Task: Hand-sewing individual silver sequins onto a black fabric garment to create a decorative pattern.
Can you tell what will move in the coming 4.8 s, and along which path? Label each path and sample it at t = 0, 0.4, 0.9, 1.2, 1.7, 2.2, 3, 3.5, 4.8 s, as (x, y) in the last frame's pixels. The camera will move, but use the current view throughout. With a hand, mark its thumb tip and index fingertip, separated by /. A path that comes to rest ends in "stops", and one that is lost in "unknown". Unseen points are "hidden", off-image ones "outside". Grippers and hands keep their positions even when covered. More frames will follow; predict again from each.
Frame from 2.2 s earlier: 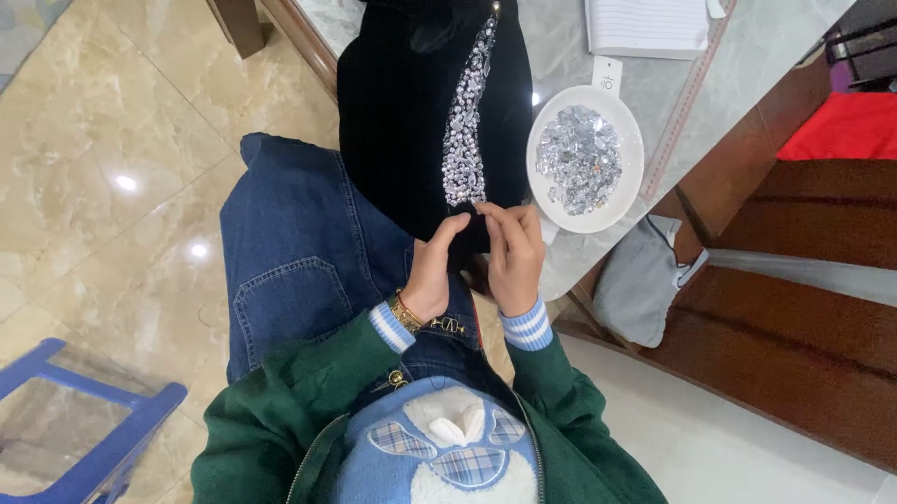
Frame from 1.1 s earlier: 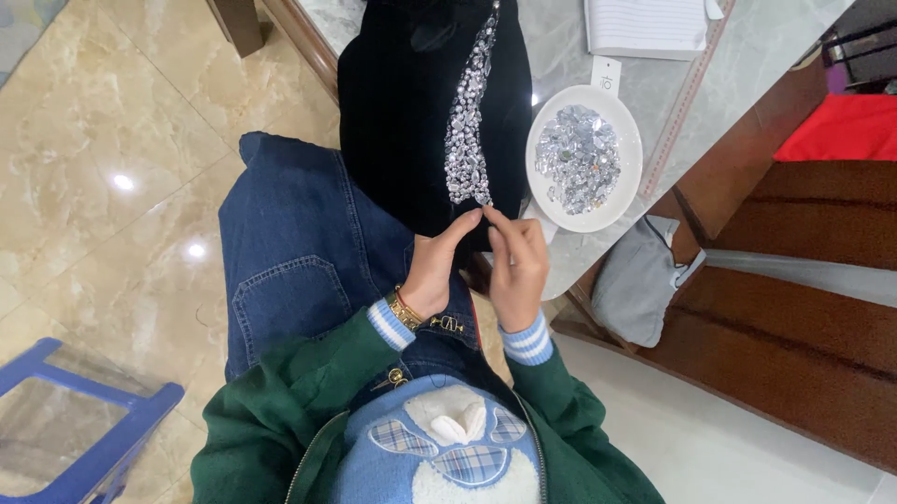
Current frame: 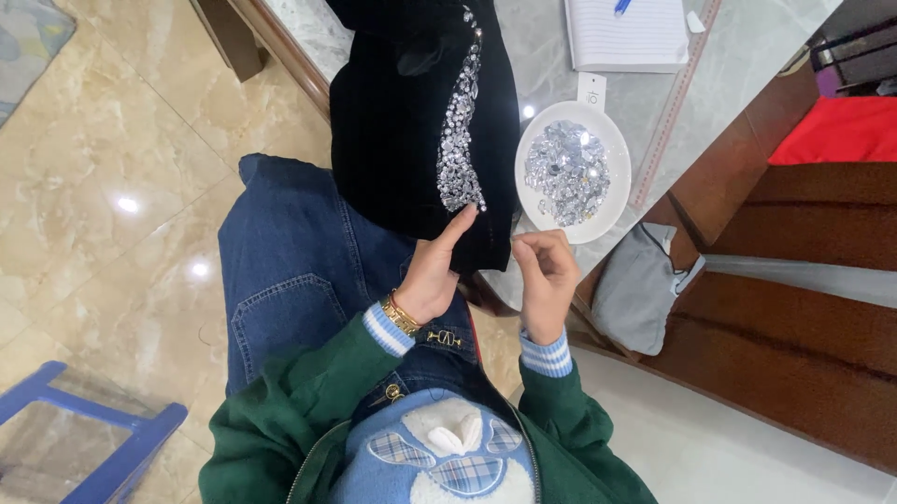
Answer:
sewing needle with dark thread: (513, 237) (567, 285) (518, 251) (488, 214) (492, 211) (491, 213) (491, 213) (491, 213) (491, 202)
left hand: (475, 214)/(472, 209) (463, 233)/(441, 187) (482, 189)/(456, 173) (488, 201)/(475, 191) (487, 205)/(477, 191) (497, 197)/(485, 207) (494, 198)/(484, 210) (497, 195)/(484, 212) (491, 199)/(486, 204)
right hand: (519, 240)/(518, 236) (588, 299)/(589, 304) (518, 259)/(518, 262) (491, 222)/(494, 211) (493, 217)/(495, 209) (495, 217)/(494, 213) (494, 216)/(495, 215) (495, 218)/(496, 215) (497, 218)/(496, 195)

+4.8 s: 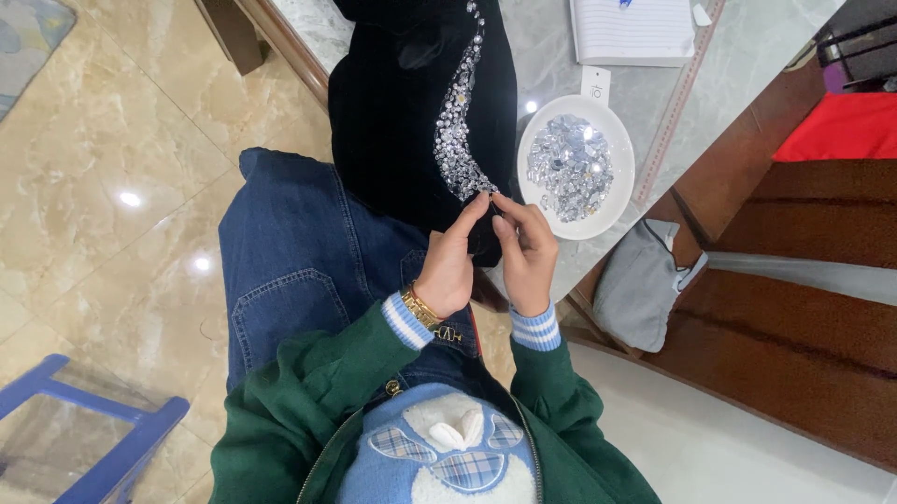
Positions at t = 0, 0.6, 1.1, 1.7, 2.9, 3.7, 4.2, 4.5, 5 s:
sewing needle with dark thread: (493, 197) (499, 203) (502, 202) (484, 200) (498, 221) (791, 318) (624, 249) (548, 218) (513, 236)
left hand: (493, 195)/(488, 200) (497, 213)/(488, 203) (489, 206)/(476, 185) (480, 219)/(469, 197) (467, 217)/(451, 187) (467, 221)/(448, 194) (457, 213)/(436, 187) (449, 196)/(420, 186) (450, 225)/(453, 217)
right hand: (499, 214)/(499, 191) (502, 211)/(501, 199) (508, 223)/(508, 198) (492, 187)/(487, 195) (498, 220)/(501, 219) outside/(872, 380) (887, 330)/(861, 308) (543, 248)/(551, 222) (513, 242)/(514, 239)

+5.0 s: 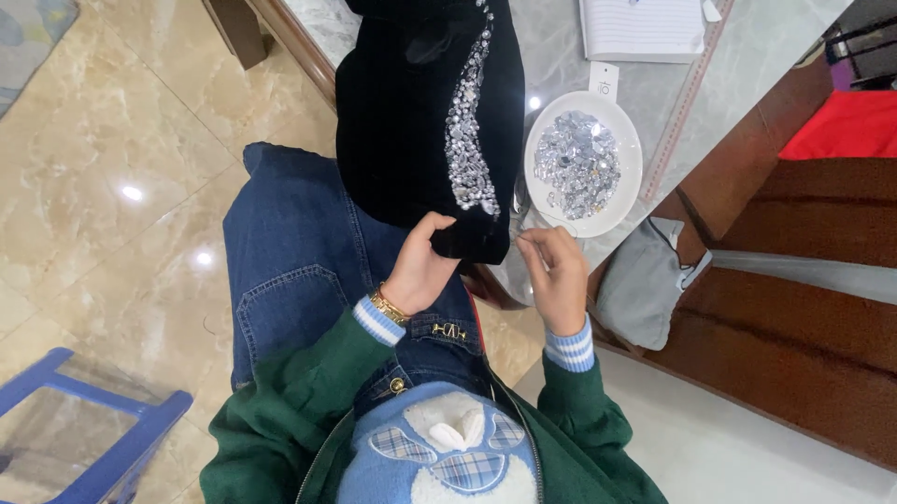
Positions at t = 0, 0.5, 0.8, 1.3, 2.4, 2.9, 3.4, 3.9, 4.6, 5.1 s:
sewing needle with dark thread: (519, 234) (518, 235) (518, 236) (517, 237) hidden hidden (534, 232) (513, 216) stops
left hand: (454, 222)/(457, 214) (486, 213)/(477, 188) (491, 226)/(497, 210) (491, 223)/(472, 194) (499, 201)/(486, 189) (493, 213)/(487, 200) (497, 219)/(484, 204) (502, 218)/(488, 196) (504, 225)/(491, 201) (508, 226)/(490, 200)
right hand: (518, 240)/(519, 236) (486, 233)/(505, 213) (531, 237)/(534, 230) (529, 242)/(520, 234) (540, 128)/(542, 128) (588, 254)/(589, 245) (537, 240)/(540, 231) (521, 224)/(520, 212) (514, 227)/(515, 219) (513, 224)/(516, 216)

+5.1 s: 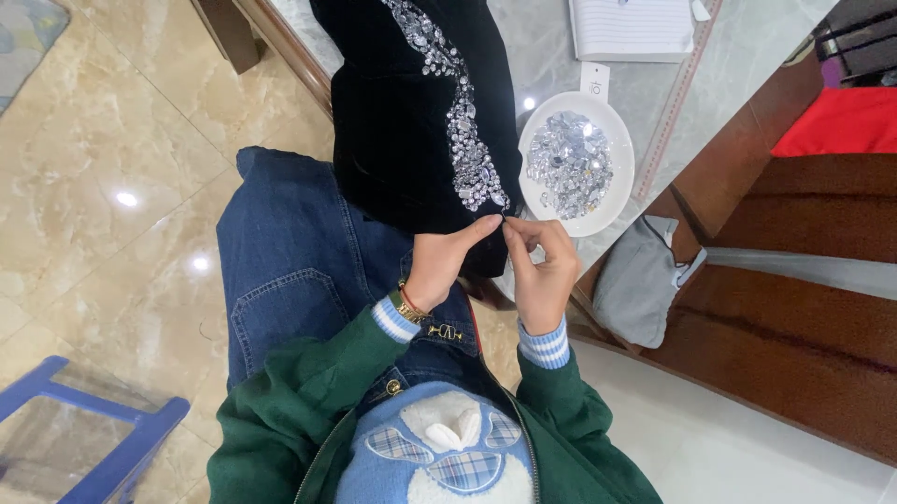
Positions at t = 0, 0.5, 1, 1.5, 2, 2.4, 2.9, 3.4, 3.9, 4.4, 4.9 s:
sewing needle with dark thread: (505, 218) (505, 217) (508, 217) (499, 207) (495, 207) (493, 207) (503, 206) (513, 205) (524, 204) (735, 26) (649, 91)
right hand: (507, 225)/(509, 217) (509, 222)/(510, 216) (513, 221)/(522, 208) (502, 209)/(503, 206) (501, 212)/(502, 206) (496, 207)/(499, 210) outside/(882, 164) (504, 229)/(519, 203) (525, 202)/(530, 203) (745, 26)/(740, 31) outside/(895, 0)

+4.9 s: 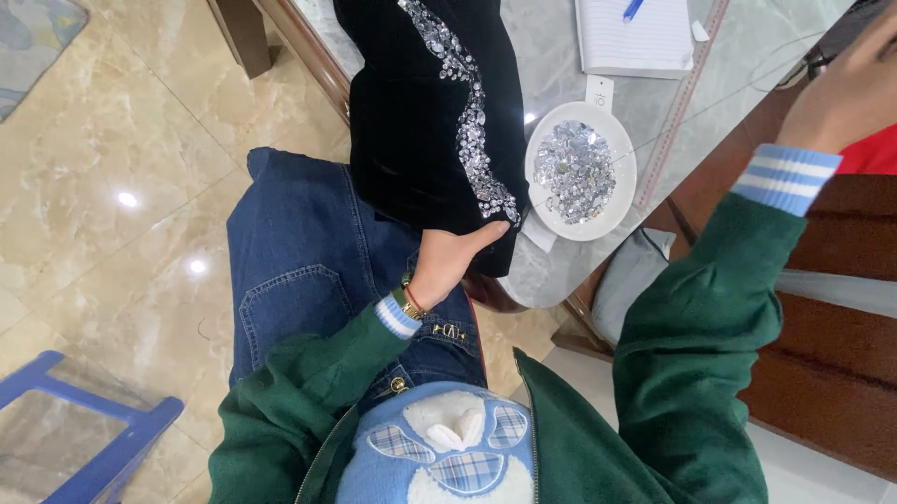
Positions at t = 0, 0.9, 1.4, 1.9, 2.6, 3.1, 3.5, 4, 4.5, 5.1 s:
sewing needle with dark thread: (653, 102) (544, 181) (518, 219) (544, 220) (577, 222) (559, 219) (557, 228) (557, 229) (520, 217) (502, 224)
left hand: (505, 227)/(499, 211) (496, 230)/(484, 210) (506, 226)/(490, 203) (501, 218)/(482, 190) (483, 196)/(459, 197) (500, 213)/(476, 221) (488, 218)/(485, 211) (497, 223)/(484, 210) (500, 222)/(476, 213) (495, 217)/(489, 209)
right hand: outside/(883, 26) (556, 187)/(548, 173) (521, 219)/(521, 215) (839, 380)/(851, 385) (580, 231)/(581, 215) (557, 232)/(562, 217) (556, 235)/(560, 228) (558, 230)/(564, 229) (524, 215)/(527, 214) (505, 237)/(503, 221)

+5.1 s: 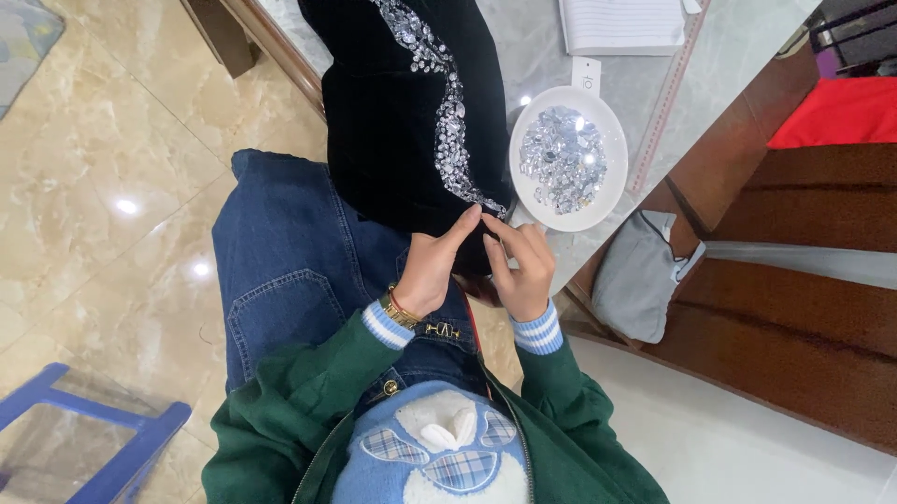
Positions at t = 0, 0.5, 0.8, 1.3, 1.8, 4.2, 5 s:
sewing needle with dark thread: (485, 220) (487, 227) (484, 224) (484, 224) (481, 217) (541, 226) (769, 288)
left hand: (478, 213)/(472, 204) (476, 219)/(472, 215) (475, 226)/(470, 231) (478, 223)/(470, 239) (482, 212)/(464, 234) (485, 223)/(474, 205) (479, 223)/(476, 212)
right hand: (489, 233)/(486, 217) (489, 228)/(492, 225) (485, 228)/(487, 223) (487, 227)/(489, 220) (485, 227)/(484, 215) (543, 229)/(553, 218) (728, 261)/(712, 262)

